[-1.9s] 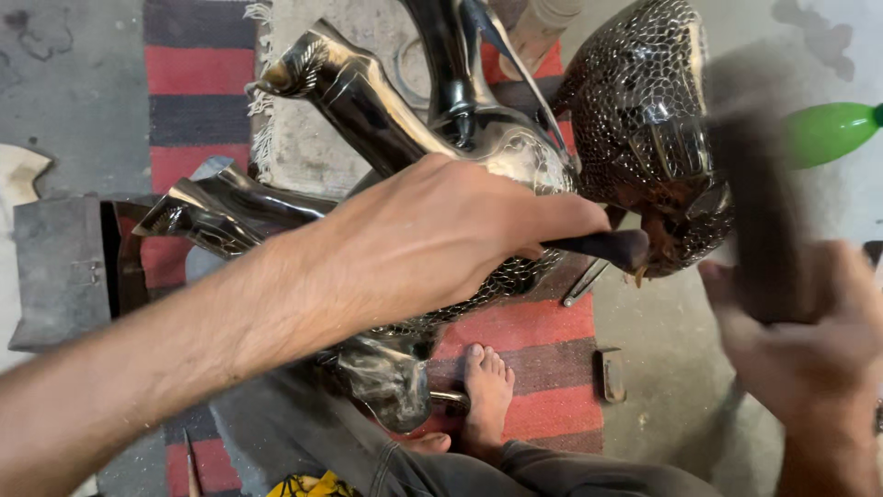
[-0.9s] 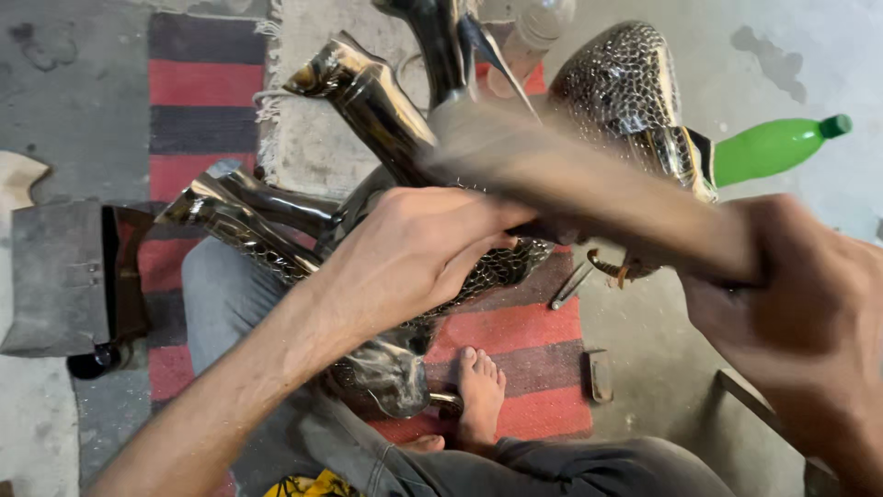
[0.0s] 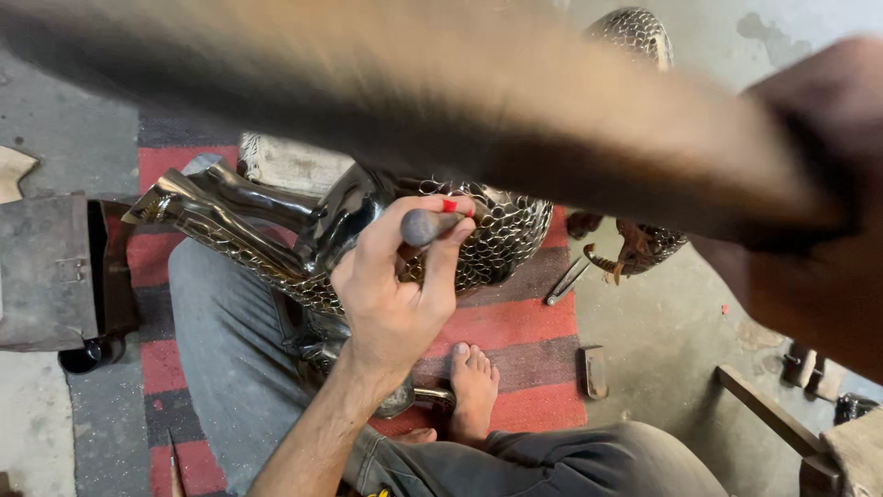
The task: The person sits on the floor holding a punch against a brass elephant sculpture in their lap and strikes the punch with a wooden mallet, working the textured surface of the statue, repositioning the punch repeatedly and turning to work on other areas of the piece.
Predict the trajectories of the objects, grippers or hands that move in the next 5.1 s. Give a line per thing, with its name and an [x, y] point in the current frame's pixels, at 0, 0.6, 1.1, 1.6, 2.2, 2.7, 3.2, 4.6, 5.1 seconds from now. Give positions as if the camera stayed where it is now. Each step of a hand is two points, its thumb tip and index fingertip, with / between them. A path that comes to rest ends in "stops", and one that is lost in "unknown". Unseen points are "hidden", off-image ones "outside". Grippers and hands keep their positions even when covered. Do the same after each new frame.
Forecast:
wooden mallet stick: [455, 110] [498, 192] [746, 213] [754, 306] [715, 257] [712, 288] [650, 214] [437, 131] [740, 196]
dark metal punch: [428, 226] [490, 224] [547, 222] [562, 260] [579, 220] [580, 245] [550, 209] [472, 197] [560, 166]
left hand: [461, 222]/[434, 195] [458, 227]/[462, 199] [500, 239]/[547, 197] [472, 237]/[576, 247] [516, 217]/[589, 197] [529, 221]/[625, 232] [504, 206]/[576, 173] [479, 208]/[468, 182] [523, 204]/[558, 138]
right hand: [679, 195]/[688, 163] [685, 188]/[704, 154] [679, 236]/[701, 239] [628, 272]/[649, 281] [595, 296]/[619, 289] [621, 277]/[649, 273] [667, 244]/[693, 237] [665, 177]/[679, 126] [631, 252]/[647, 246]

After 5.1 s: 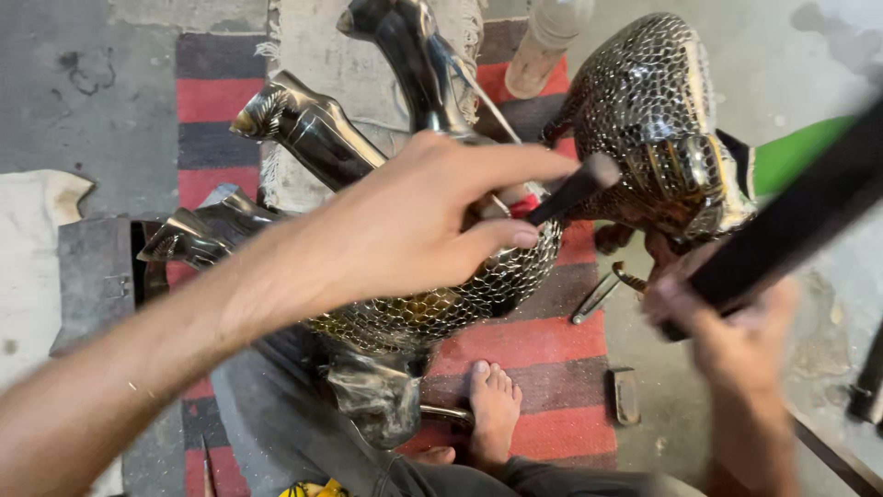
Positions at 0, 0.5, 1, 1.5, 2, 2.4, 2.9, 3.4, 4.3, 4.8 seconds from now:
wooden mallet stick: [786, 221] [762, 305] [698, 300] [665, 169] [703, 90] [482, 175] [811, 203] [810, 243] [780, 109] [640, 153]
dark metal punch: [566, 196] [591, 270] [584, 272] [559, 212] [494, 191] [505, 184] [517, 175] [565, 210] [532, 183] [520, 186]
left hand: [525, 237]/[563, 165] [532, 269]/[616, 263] [489, 254]/[595, 257] [517, 237]/[558, 185] [486, 228]/[479, 167] [464, 244]/[439, 215] [490, 231]/[509, 149] [520, 238]/[576, 182] [492, 225]/[523, 154] [483, 230]/[502, 166]
right hand: [658, 280]/[675, 274] [647, 297]/[649, 311] [625, 289]/[645, 295] [676, 242]/[695, 221] [693, 193]/[708, 164] [693, 195]/[687, 147] [671, 259]/[684, 265] [708, 273]/[717, 266] [715, 256]/[735, 251] [723, 238]/[762, 216]

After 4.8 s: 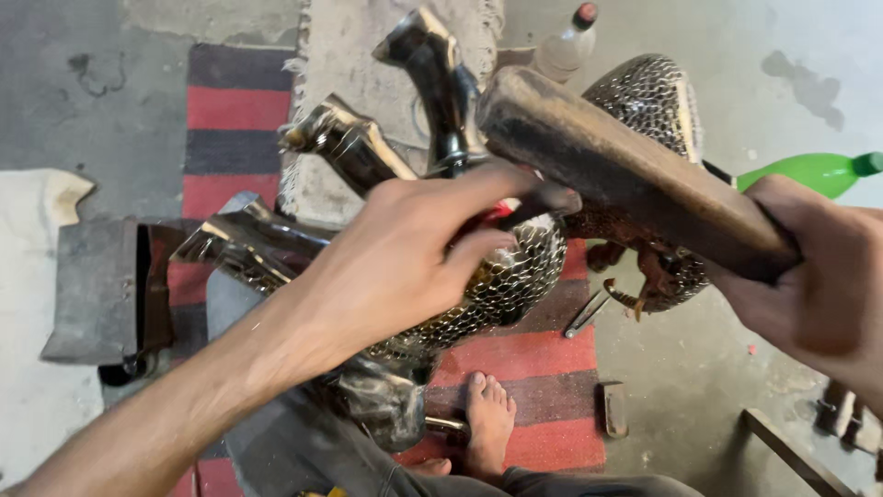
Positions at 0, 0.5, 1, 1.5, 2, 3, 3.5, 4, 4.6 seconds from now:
wooden mallet stick: [635, 179] [605, 209] [684, 242] [676, 250] [649, 328] [803, 377] outside [665, 246] [752, 197]
dark metal punch: [535, 206] outside [477, 25] [342, 123] [605, 216] [619, 296] [599, 262] [559, 243] [513, 221]
brass elephant sculpture: [444, 273] [435, 264] [475, 269] [477, 277] stops
left hand: [501, 244]/[519, 188] [303, 26]/outside [455, 1]/outside [465, 103]/[437, 39] [560, 253]/[613, 189] [538, 241]/[628, 256] [522, 239]/[607, 224] [502, 258]/[504, 227] [519, 252]/[525, 201]
right hand: [709, 258]/[743, 240] [559, 294]/[575, 252] [604, 308]/[616, 293] [581, 324]/[604, 301] [570, 353]/[584, 359] [692, 335]/[716, 343] [752, 338]/[792, 345] [840, 311]/[848, 269] [750, 314]/[797, 294]

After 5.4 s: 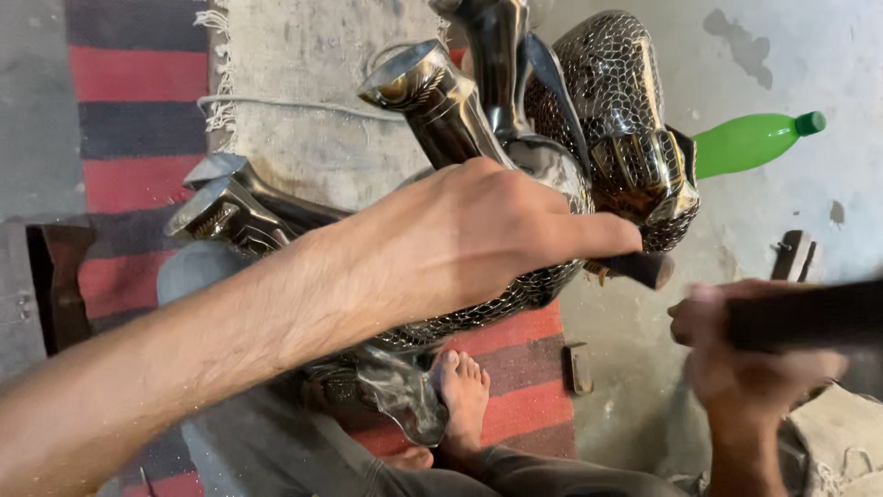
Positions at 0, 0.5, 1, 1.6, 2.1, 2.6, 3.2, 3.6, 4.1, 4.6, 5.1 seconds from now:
wooden mallet stick: [814, 318] [711, 347] [645, 206] [590, 194] [665, 289] [817, 293] [863, 221] [546, 181] [267, 164] [533, 137] outside
dark metal punch: [635, 266] [609, 308] [326, 121] [103, 152] [338, 268] [499, 276] [461, 267] [397, 250] [351, 254] [390, 227] [452, 235]
brass elephant sculpture: [462, 260] [462, 260] [449, 256] [403, 261] [397, 272] stops
left hand: [529, 234]/[628, 232] [560, 256]/[605, 274] [344, 159]/[374, 99] [153, 188]/[127, 137] [356, 289]/[367, 232] [419, 261]/[505, 234] [404, 263]/[462, 238] [386, 272]/[377, 235] [381, 263]/[364, 242] [394, 261]/[375, 212] [419, 267]/[440, 201]
right hand: [695, 286]/[708, 299] [656, 288]/[677, 306] [587, 265]/[598, 248] [537, 281]/[551, 250] [598, 326]/[611, 336] [705, 313]/[731, 315] [689, 282]/[721, 281] [688, 282]/[700, 212] [587, 242]/[588, 182] [645, 297]/[676, 256] [730, 246]/[769, 261]

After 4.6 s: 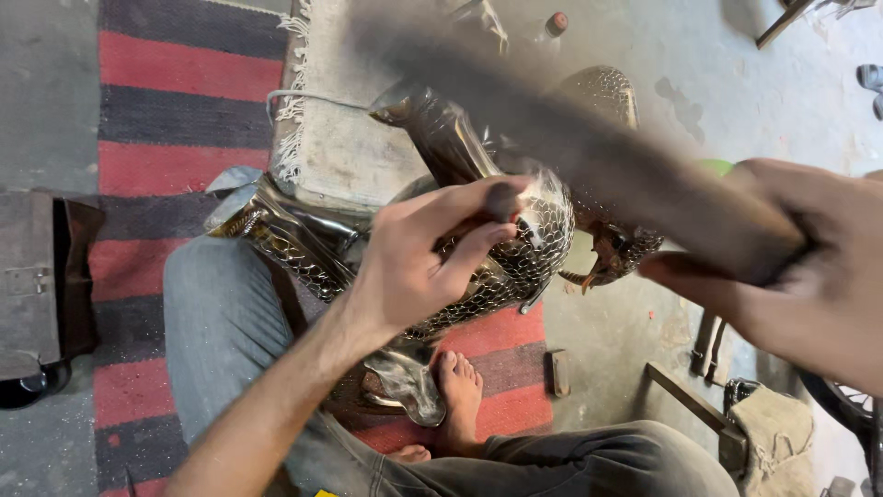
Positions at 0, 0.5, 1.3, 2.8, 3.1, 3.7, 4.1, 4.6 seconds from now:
wooden mallet stick: [593, 152] [835, 234] [621, 243] [707, 219] [646, 238] [667, 123] [594, 166] [512, 224]
dark metal punch: [499, 204] [554, 211] [543, 242] [561, 243] [547, 241] [496, 239] [487, 248] [485, 240]
left hand: [496, 232]/[492, 192] [514, 239]/[558, 183] [505, 249]/[582, 230] [505, 241]/[571, 216] [495, 243]/[548, 224] [490, 254]/[502, 220] [474, 256]/[487, 222] [468, 254]/[469, 228]
right hand: [671, 270]/[695, 240] [725, 238]/[749, 249] [664, 272]/[683, 272] [689, 283]/[717, 283] [698, 280]/[718, 271] [687, 236]/[709, 203] [688, 250]/[704, 217] [681, 229]/[686, 202]

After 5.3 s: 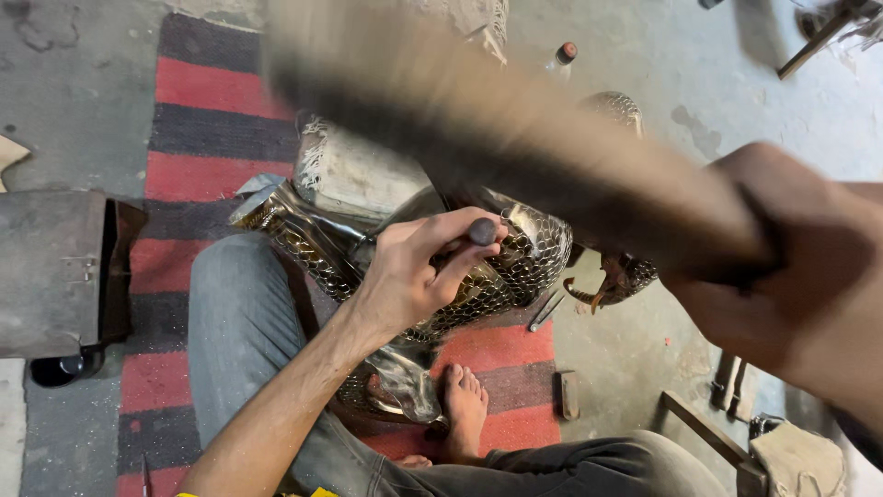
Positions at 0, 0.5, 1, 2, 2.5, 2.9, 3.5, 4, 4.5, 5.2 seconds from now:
wooden mallet stick: [524, 145] [582, 209] [792, 321] [711, 390] [776, 193] [598, 186] [540, 199] [517, 246] [507, 236] [646, 262]
dark metal punch: [477, 235] [518, 244] [545, 272] [540, 314] [478, 246] [488, 254] [492, 246] hidden hidden [549, 272]
left hand: [484, 253]/[489, 223] [483, 263]/[506, 246] [495, 261]/[553, 257] [505, 273]/[555, 293] [483, 257]/[492, 224] [480, 259]/[497, 232] [481, 260]/[490, 235] [473, 272]/[471, 247] [481, 272]/[479, 245] [491, 268]/[529, 252]
right hand: [657, 265]/[673, 224] [666, 267]/[691, 237] [653, 271]/[675, 273] [648, 282]/[676, 294] [662, 293]/[679, 284] [688, 280]/[713, 229] [670, 260]/[691, 233] [672, 258]/[681, 243] [663, 268]/[674, 229] [674, 283]/[691, 261]

